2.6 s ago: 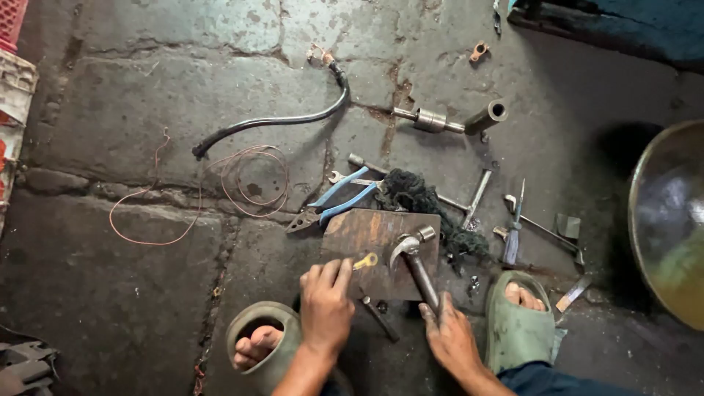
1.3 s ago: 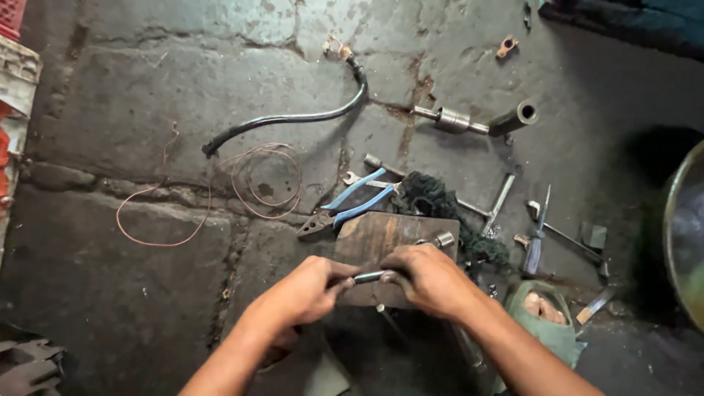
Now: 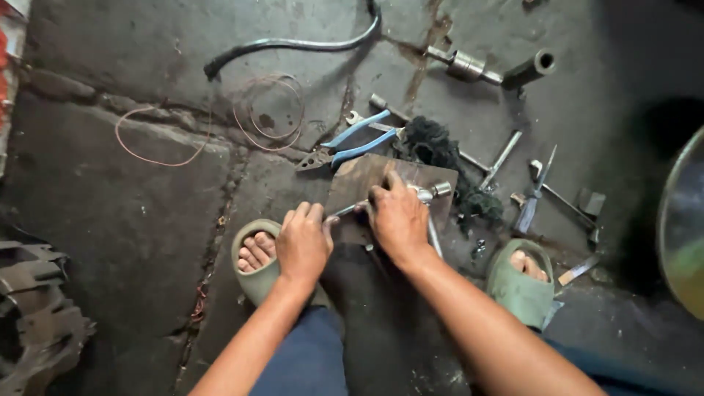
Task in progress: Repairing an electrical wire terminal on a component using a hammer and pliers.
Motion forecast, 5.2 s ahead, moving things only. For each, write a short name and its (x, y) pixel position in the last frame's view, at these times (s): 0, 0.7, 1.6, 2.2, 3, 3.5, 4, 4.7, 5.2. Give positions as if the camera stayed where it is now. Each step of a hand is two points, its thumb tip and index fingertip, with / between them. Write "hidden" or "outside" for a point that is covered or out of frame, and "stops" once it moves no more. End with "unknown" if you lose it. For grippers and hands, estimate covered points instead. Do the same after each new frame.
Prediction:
steel claw hammer: (430, 225) (430, 225) (430, 225) (430, 225) (421, 234) (464, 276) (446, 291) (424, 308) (432, 309)
short steel chisel punch: (376, 262) (383, 262) (382, 244) (378, 236) (378, 238) (381, 239) (377, 231) (375, 227) (376, 239)
left hand: (333, 221)/(323, 218) (346, 222)/(339, 202) (345, 222)/(342, 197) (363, 240)/(371, 215) (371, 244)/(378, 225) (372, 243)/(381, 226) (367, 243)/(378, 224) (367, 235)/(377, 218) (372, 258)/(382, 238)
right hand: (365, 207)/(372, 194) (373, 264)/(380, 254) (375, 241)/(376, 226) (372, 246)/(377, 223) (409, 253)/(439, 229) (448, 295)/(454, 311) unknown

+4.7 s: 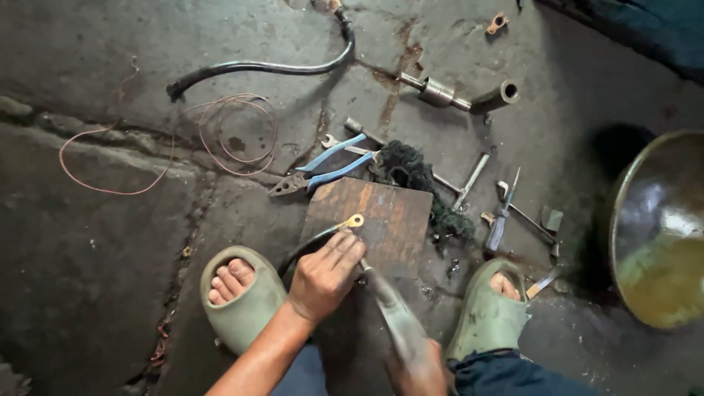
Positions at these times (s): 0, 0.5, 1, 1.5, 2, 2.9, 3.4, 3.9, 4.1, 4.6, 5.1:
steel claw hammer: (405, 330) (411, 331) (410, 331) (469, 344) (447, 385) (397, 328) (398, 351) (428, 307) (425, 306) (414, 310) (409, 311)
short steel chisel punch: (357, 254) (361, 269) (356, 260) (360, 246) (364, 264) (358, 258) (355, 254) (345, 246) (353, 266) (352, 258) (354, 260)
left hand: (349, 263)/(358, 245) (356, 288)/(366, 267) (345, 267)/(358, 246) (345, 260)/(357, 236) (352, 265)/(363, 247) (349, 262)/(359, 245) (349, 266)/(357, 248) (342, 262)/(350, 244) (352, 285)/(360, 265) (352, 273)/(362, 253) (352, 270)/(357, 255)
right hand: (394, 358)/(408, 357) (403, 364)/(404, 355) (394, 361)/(402, 344) (419, 357)/(434, 337) (425, 389)/(443, 392) (404, 356)/(418, 356) (401, 371)/(403, 365) (415, 340)/(436, 336) (413, 339)/(420, 340) (407, 344)/(415, 347) (405, 349)/(413, 346)

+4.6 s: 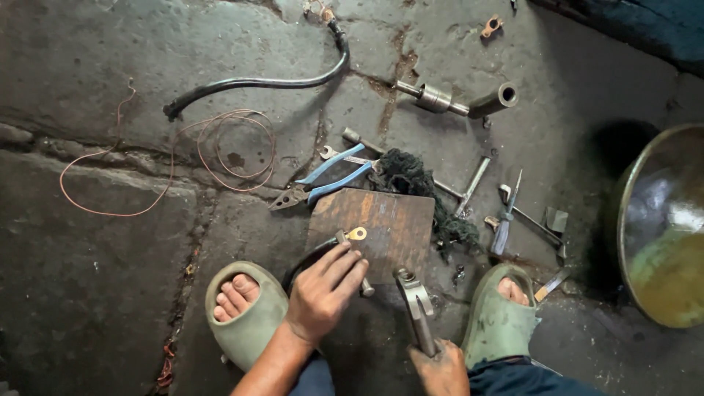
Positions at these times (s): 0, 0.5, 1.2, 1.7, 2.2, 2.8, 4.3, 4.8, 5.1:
steel claw hammer: (419, 315) (414, 316) (435, 368) (414, 346) (399, 328) (414, 336) hidden (419, 325) (416, 323)
black cable with brass ring terminal: (319, 249) (319, 249) (319, 249) (319, 249) (337, 241) stops
short steel chisel punch: (354, 265) (357, 267) (357, 255) (359, 252) (331, 233) (349, 261) (311, 255) (328, 247) (352, 250)
left hand: (355, 280)/(364, 260) (354, 277)/(359, 262) (351, 265)/(355, 247) (352, 266)/(360, 246) (336, 251)/(342, 233) (348, 270)/(354, 250) (310, 253)/(311, 231) (329, 249)/(328, 230) (340, 261)/(349, 235)
right hand: (413, 350)/(421, 352) (411, 354)/(419, 352) (412, 367)/(416, 371) unknown

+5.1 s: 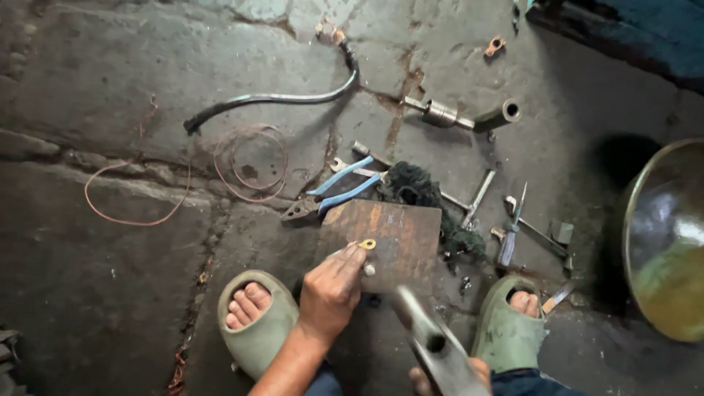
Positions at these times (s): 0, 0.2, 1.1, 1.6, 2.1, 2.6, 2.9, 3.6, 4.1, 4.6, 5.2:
steel claw hammer: (426, 335) (424, 334) (417, 329) (431, 310) (406, 282) (406, 282) (406, 282) (406, 282) (406, 282) (406, 282) (406, 289)
black cable with brass ring terminal: (337, 253) (337, 253) (337, 253) (337, 253) (337, 253) (338, 261) (346, 279) (340, 281) (346, 266) (344, 259) (321, 263)
short steel chisel punch: (363, 262) (357, 262) (354, 263) (339, 257) (355, 303) (415, 267) (422, 250) (379, 257) (352, 251) (429, 226) (407, 237)
left hand: (351, 272)/(360, 247) (350, 271)/(360, 250) (347, 264)/(351, 245) (343, 269)/(349, 247) (354, 297)/(351, 289) (337, 269)/(337, 252) (334, 287)/(343, 272) (344, 295)/(347, 285) (354, 275)/(348, 261) (346, 263)/(340, 261) (332, 264)/(312, 258)

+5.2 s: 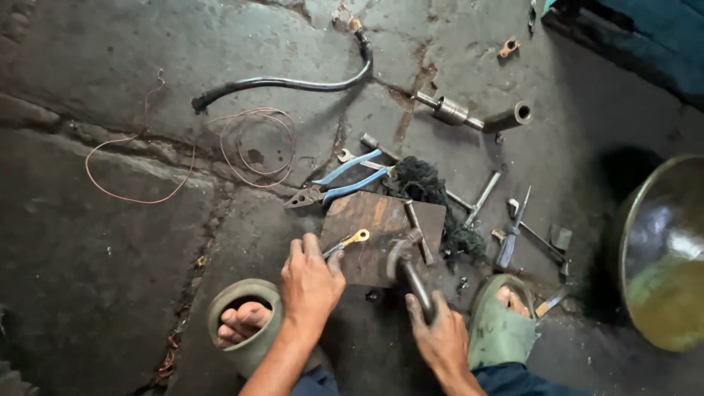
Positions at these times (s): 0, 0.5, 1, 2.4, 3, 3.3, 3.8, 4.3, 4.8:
steel claw hammer: (414, 282) (387, 271) (382, 270) (380, 264) (382, 259) (382, 262) (375, 271) (374, 277) (382, 278)
black cable with brass ring terminal: (332, 251) (324, 251) (313, 260) (326, 259) (325, 255) (321, 254) (329, 254) (300, 268) (311, 265)
left hand: (338, 253)/(318, 245) (340, 257)/(318, 251) (318, 245)/(295, 242) (332, 251)/(309, 240) (326, 250)/(308, 244) (330, 254)/(306, 237) (324, 249)/(304, 229) (324, 269)/(300, 261) (324, 251)/(307, 250)
right hand: (411, 298)/(428, 302) (397, 287)/(398, 313) (393, 283)/(394, 305) (391, 277)/(397, 302) (390, 273)/(395, 295) (385, 282)/(391, 306) (384, 294)/(389, 316) stops

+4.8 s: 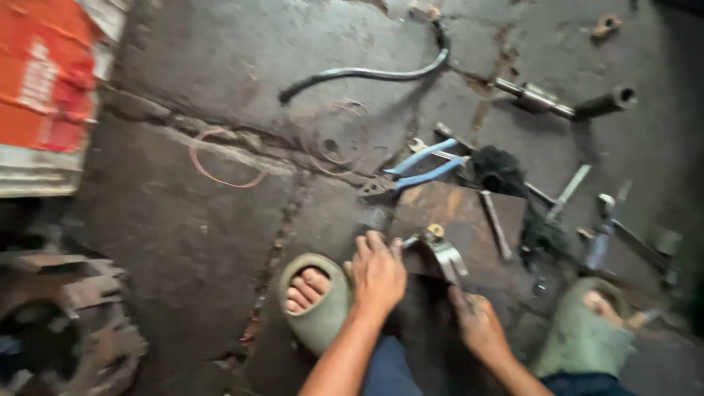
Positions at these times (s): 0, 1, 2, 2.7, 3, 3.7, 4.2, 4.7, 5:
steel claw hammer: (453, 275) (441, 267) (521, 305) (476, 247) stops
left hand: (397, 244)/(379, 242) (405, 249)/(377, 223) (404, 258)/(378, 232) (404, 253)/(391, 249) (409, 260)/(399, 253) (412, 259)/(404, 257) unknown
right hand: (455, 290)/(460, 314) (447, 292)/(445, 306) (494, 309)/(475, 308) (480, 255)/(486, 254) (441, 230)/(445, 255) (447, 241)/(453, 250) outside unknown

